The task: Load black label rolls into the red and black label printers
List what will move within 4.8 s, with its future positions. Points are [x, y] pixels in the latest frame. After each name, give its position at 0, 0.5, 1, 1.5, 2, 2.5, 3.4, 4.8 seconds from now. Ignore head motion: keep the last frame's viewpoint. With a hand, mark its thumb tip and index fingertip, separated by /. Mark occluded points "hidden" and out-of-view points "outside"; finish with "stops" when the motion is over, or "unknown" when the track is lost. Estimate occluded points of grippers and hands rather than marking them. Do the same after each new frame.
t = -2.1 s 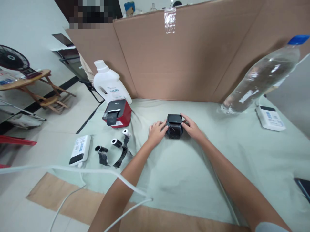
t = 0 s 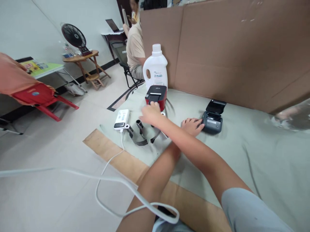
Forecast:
black label printer: [212, 121] [219, 119] [219, 119] [219, 119] [219, 119] [217, 120] [220, 121] [309, 149]
black label roll with glossy tail: hidden [181, 109] [215, 118] [215, 114] [214, 113] [211, 117] [212, 124] hidden
right hand: [137, 120]/[141, 116] [186, 116]/[184, 107] [227, 120]/[218, 108] [220, 113]/[214, 109] [216, 109]/[211, 106] [213, 115]/[208, 112] [219, 114]/[216, 114] [277, 142]/[301, 135]

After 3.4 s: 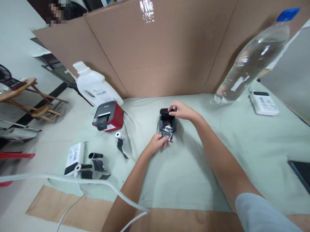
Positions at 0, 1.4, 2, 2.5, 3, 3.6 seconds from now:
black label printer: [168, 122] [238, 119] stops
red label printer: [109, 117] [109, 117] [108, 116] [129, 105] [167, 122] [167, 123]
left hand: [171, 136]/[164, 148] [173, 145]/[172, 150] unknown
right hand: [170, 113]/[168, 113] [222, 118]/[234, 106] [109, 129]/[116, 108] [126, 120]/[136, 97] [166, 138]/[174, 116] [169, 138]/[177, 117]

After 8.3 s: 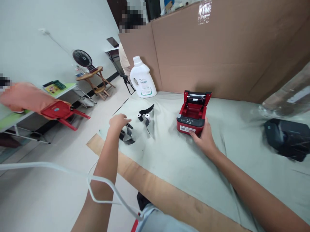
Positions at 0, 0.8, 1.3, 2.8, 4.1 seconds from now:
red label printer: [192, 117] [191, 117] [191, 111] [191, 114] [191, 116]
black label roll with white core: hidden [117, 125] [177, 122] [192, 112] hidden
left hand: [130, 119]/[127, 119] [118, 128]/[118, 122] [178, 129]/[180, 116] [185, 126]/[190, 124] [182, 122]/[181, 111]
right hand: [190, 131]/[200, 116] [190, 130]/[204, 114] [172, 125]/[171, 117] [195, 103]/[197, 107] [198, 114]/[205, 105]

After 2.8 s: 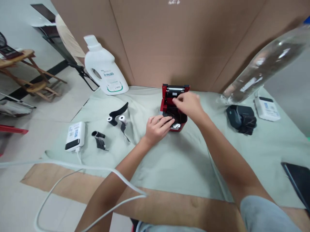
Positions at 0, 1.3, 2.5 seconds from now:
left hand: [169, 124]/[174, 120] [166, 120]/[162, 107] outside
right hand: [175, 97]/[177, 101] [180, 108]/[183, 98] [187, 109]/[183, 103]

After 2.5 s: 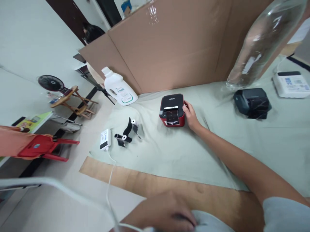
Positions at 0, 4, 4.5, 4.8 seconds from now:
red label printer: [173, 110] [128, 106] stops

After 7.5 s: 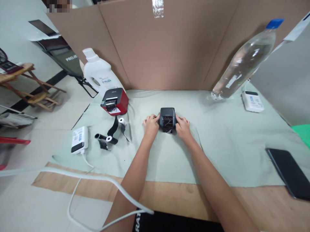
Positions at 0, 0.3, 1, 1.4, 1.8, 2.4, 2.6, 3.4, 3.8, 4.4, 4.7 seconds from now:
black label roll with glossy tail: hidden hidden hidden hidden hidden [166, 118] [166, 118] [160, 102] [116, 139] [111, 138] [107, 136]
left hand: [154, 122]/[161, 116] [154, 120]/[161, 116] [155, 120]/[159, 115] [155, 120]/[159, 116] [156, 119]/[160, 116] [161, 112]/[158, 103] [161, 108]/[160, 99] [159, 106]/[158, 105] [121, 138]/[112, 145] [120, 135]/[111, 141] [109, 135]/[106, 134]

